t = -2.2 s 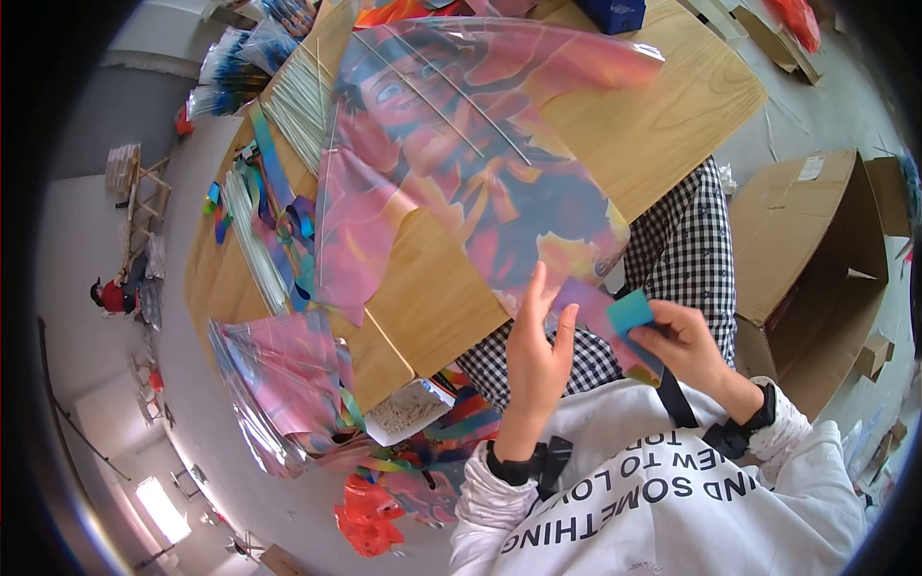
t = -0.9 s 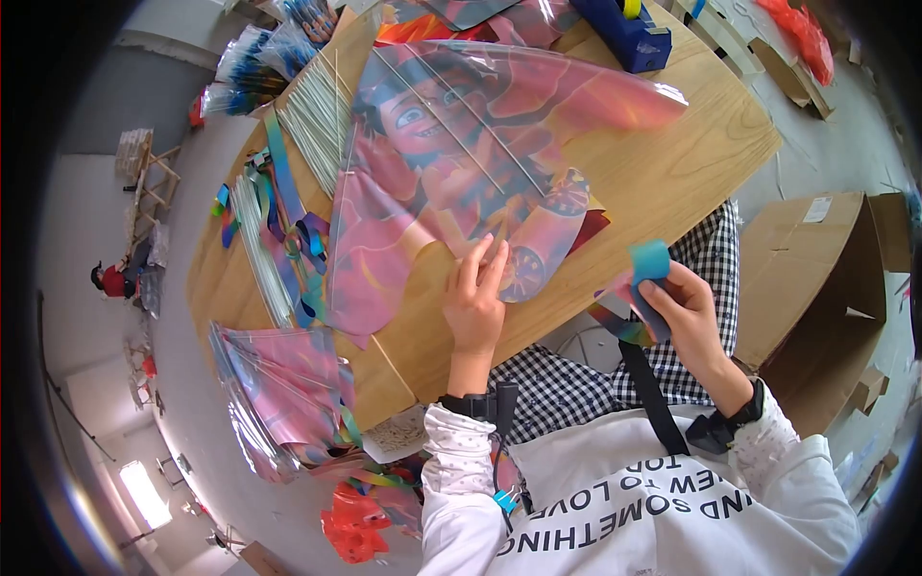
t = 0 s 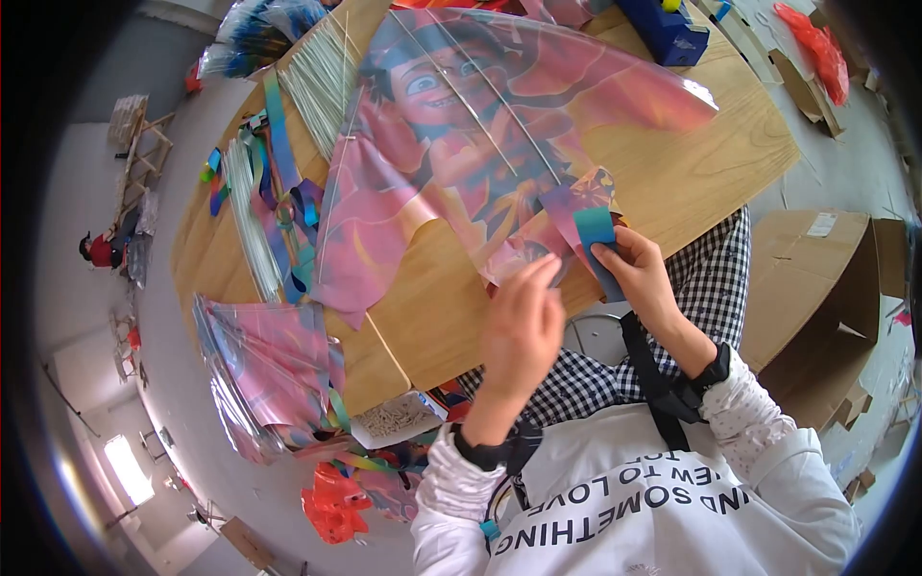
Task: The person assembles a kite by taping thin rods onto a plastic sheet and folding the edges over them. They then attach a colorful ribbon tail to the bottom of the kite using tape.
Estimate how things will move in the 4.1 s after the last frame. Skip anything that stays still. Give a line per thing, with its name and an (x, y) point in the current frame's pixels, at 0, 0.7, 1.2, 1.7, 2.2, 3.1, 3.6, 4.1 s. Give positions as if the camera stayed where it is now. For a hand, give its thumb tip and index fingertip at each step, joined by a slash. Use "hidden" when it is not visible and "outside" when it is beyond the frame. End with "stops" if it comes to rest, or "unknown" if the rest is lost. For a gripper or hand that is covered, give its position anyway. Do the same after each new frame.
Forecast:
pink printed plastic kite: (468, 144) (469, 149) (471, 147) (470, 151) (469, 151) (477, 128) (476, 125) (483, 128)
wide rainbow ribbon: (565, 223) (592, 253) (583, 274) (585, 285) (590, 283) stops
wide rainbow ribbon with teal end: (596, 238) (628, 267) (614, 286) (611, 296) (678, 288) (834, 154) (736, 138) (730, 168)
left hand: (551, 293)/(555, 262) (541, 281)/(549, 274) (561, 287)/(566, 259) (563, 297)/(577, 268) stops
right hand: (595, 246)/(595, 249) (624, 281)/(614, 273) (612, 297)/(606, 296) (609, 308)/(607, 310) (685, 297)/(674, 283) unknown

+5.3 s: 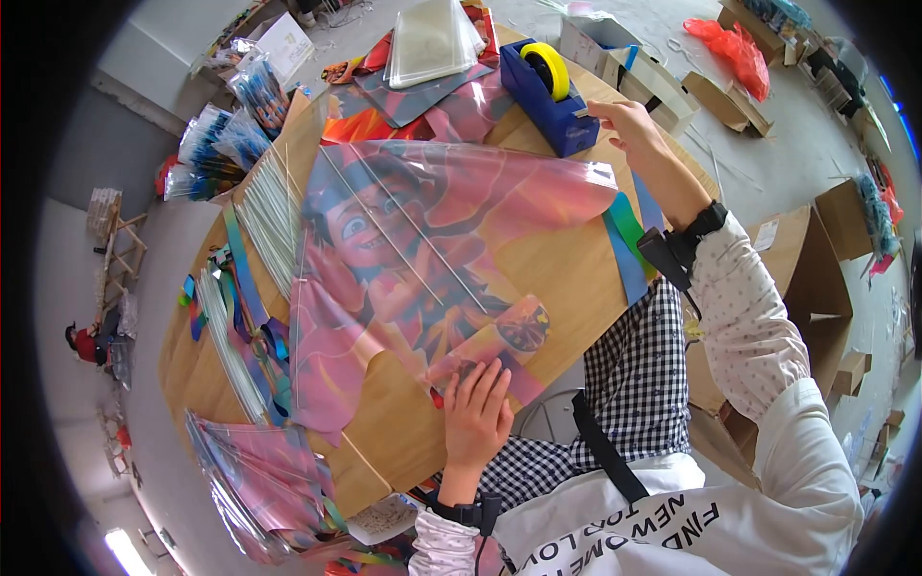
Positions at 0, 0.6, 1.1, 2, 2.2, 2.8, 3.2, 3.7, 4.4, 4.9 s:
pink printed plastic kite: (401, 266) (402, 270) (396, 283) (397, 287) stops
piece of clear tape: (582, 111) (584, 157) (506, 339) (495, 357) (496, 357) (496, 355) (494, 362) (500, 363) stops
left hand: (503, 401)/(507, 373) (502, 401)/(506, 373) (500, 401)/(505, 373) (495, 399)/(494, 372) (493, 398)/(490, 371) (493, 396)/(496, 369) (489, 394)/(486, 373) (487, 395)/(486, 383) (491, 398)/(495, 376) (495, 398)/(496, 374)
right hand: (585, 105)/(589, 112) (586, 140)/(581, 149) (535, 369)/(510, 333) (519, 363)/(492, 327) (520, 364)/(492, 327) (521, 361)/(498, 322) (523, 367)/(500, 329) (533, 360)/(512, 325) (528, 371)/(502, 339) (530, 373)/(504, 345)

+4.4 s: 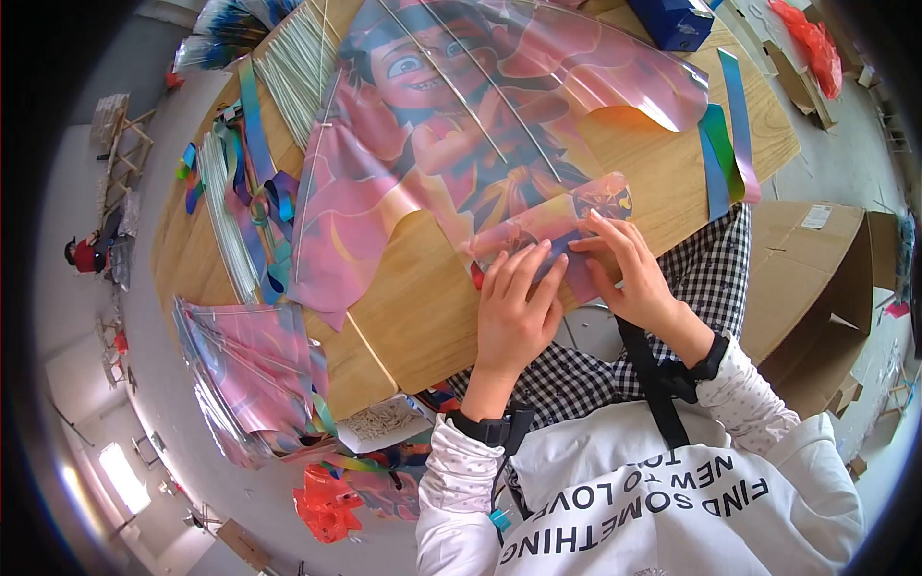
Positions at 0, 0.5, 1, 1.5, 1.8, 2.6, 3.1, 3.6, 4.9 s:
left hand: (550, 289)/(562, 260) (553, 289)/(563, 258) (554, 288)/(564, 259) (555, 293)/(560, 260) (553, 291)/(560, 262) (555, 291)/(561, 262) (556, 291)/(559, 258) (554, 275)/(554, 232) unknown
right hand: (599, 263)/(588, 212) (601, 265)/(590, 219) (601, 257)/(593, 230) (582, 250)/(578, 217) (576, 249)/(594, 216) (576, 242)/(595, 221) stops

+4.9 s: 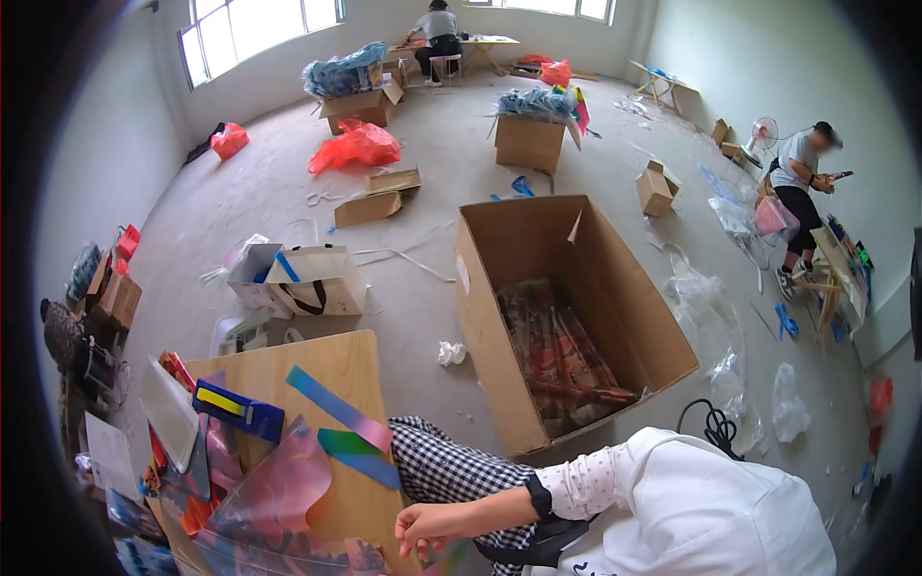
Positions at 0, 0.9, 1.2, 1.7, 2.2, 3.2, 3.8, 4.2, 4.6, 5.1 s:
pink printed plastic kite: hidden (294, 575) outside outside (312, 575) outside stops
wide rainbow ribbon with teal end: (350, 436) (350, 436) (350, 436) (350, 436) (350, 436) (424, 570) outside hidden outside outside

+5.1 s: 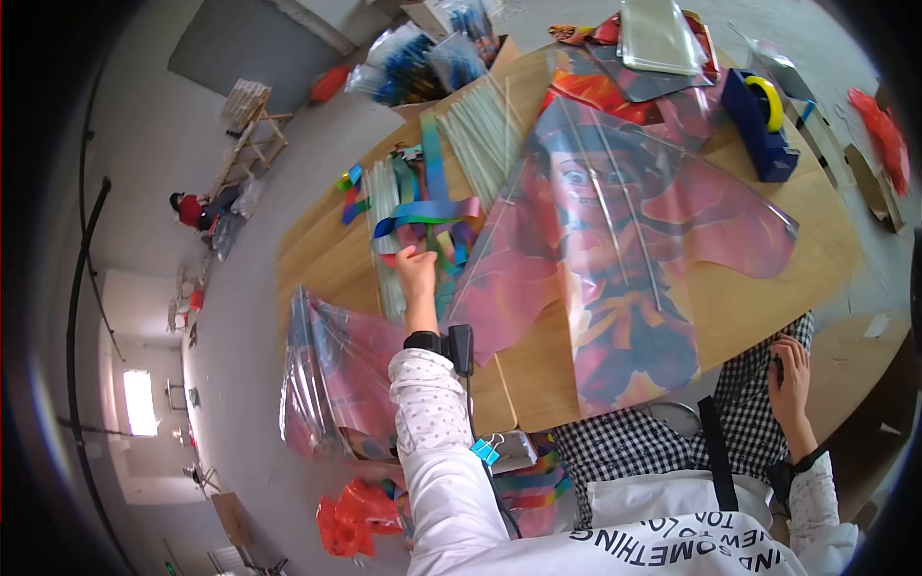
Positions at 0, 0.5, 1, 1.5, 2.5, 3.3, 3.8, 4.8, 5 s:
narrow rainbow ribbon: (444, 248) (423, 242) (357, 247) (722, 398) (709, 413) (785, 355) (806, 326) (782, 279) (780, 283)
left hand: (432, 247)/(410, 247) (422, 244)/(417, 246) (348, 257)/(341, 223) (721, 434)/(728, 414) (735, 426)/(733, 411) (791, 364)/(774, 330) (798, 319)/(783, 289) (762, 304)/(764, 278) (763, 304)/(764, 273)
right hand: (778, 364)/(778, 350) (779, 364)/(779, 352) (777, 363)/(779, 351) (758, 400)/(720, 406) (729, 440)/(731, 388) (785, 377)/(778, 382) (810, 332)/(798, 337) (783, 280)/(779, 275) (781, 287)/(782, 280)

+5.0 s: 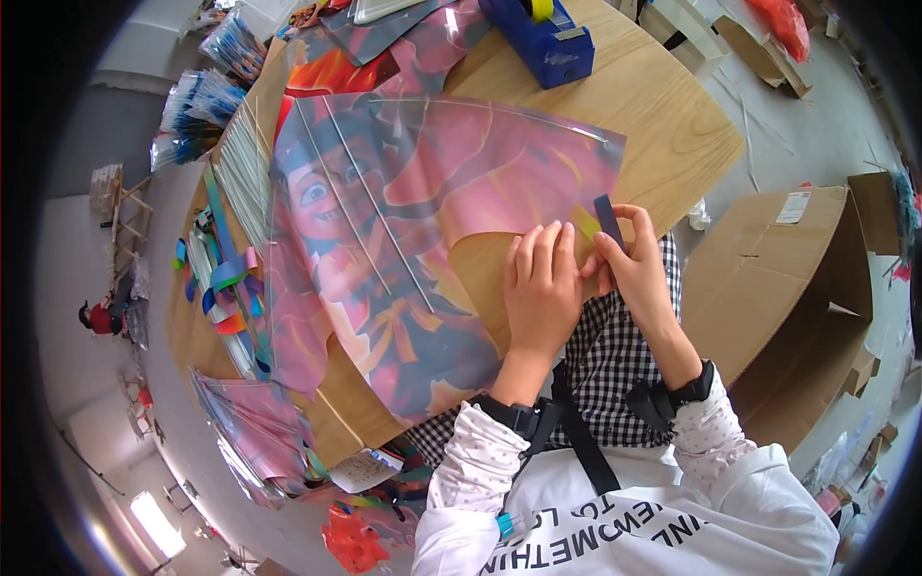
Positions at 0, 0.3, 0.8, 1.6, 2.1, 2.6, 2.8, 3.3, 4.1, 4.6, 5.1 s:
pink printed plastic kite: (377, 248) (379, 246) (376, 245) (376, 245) (381, 250) (362, 289) (362, 289) (365, 282) stops
narrow rainbow ribbon: (599, 223) (604, 223) (618, 223) (618, 232) (610, 238) (593, 270) (606, 270) (614, 262) (576, 277) (576, 288) (591, 332)
left hand: (575, 261)/(563, 220) (578, 269)/(555, 224) (495, 259)/(494, 205) (499, 297)/(474, 246) (382, 387)/(351, 383) (394, 395)/(352, 374) (533, 350)/(515, 304) (563, 301)/(559, 298) (546, 305)/(543, 297) (543, 315)/(559, 290) (542, 324)/(559, 290)
right hand: (600, 230)/(605, 216) (606, 231)/(610, 227) (622, 229)/(624, 231) (627, 240)/(625, 240) (618, 244)/(617, 243) (598, 281)/(603, 277) (611, 279)/(615, 277) (618, 271)/(620, 269) (582, 288)/(590, 285) (579, 300)/(592, 298) (630, 309)/(619, 305)

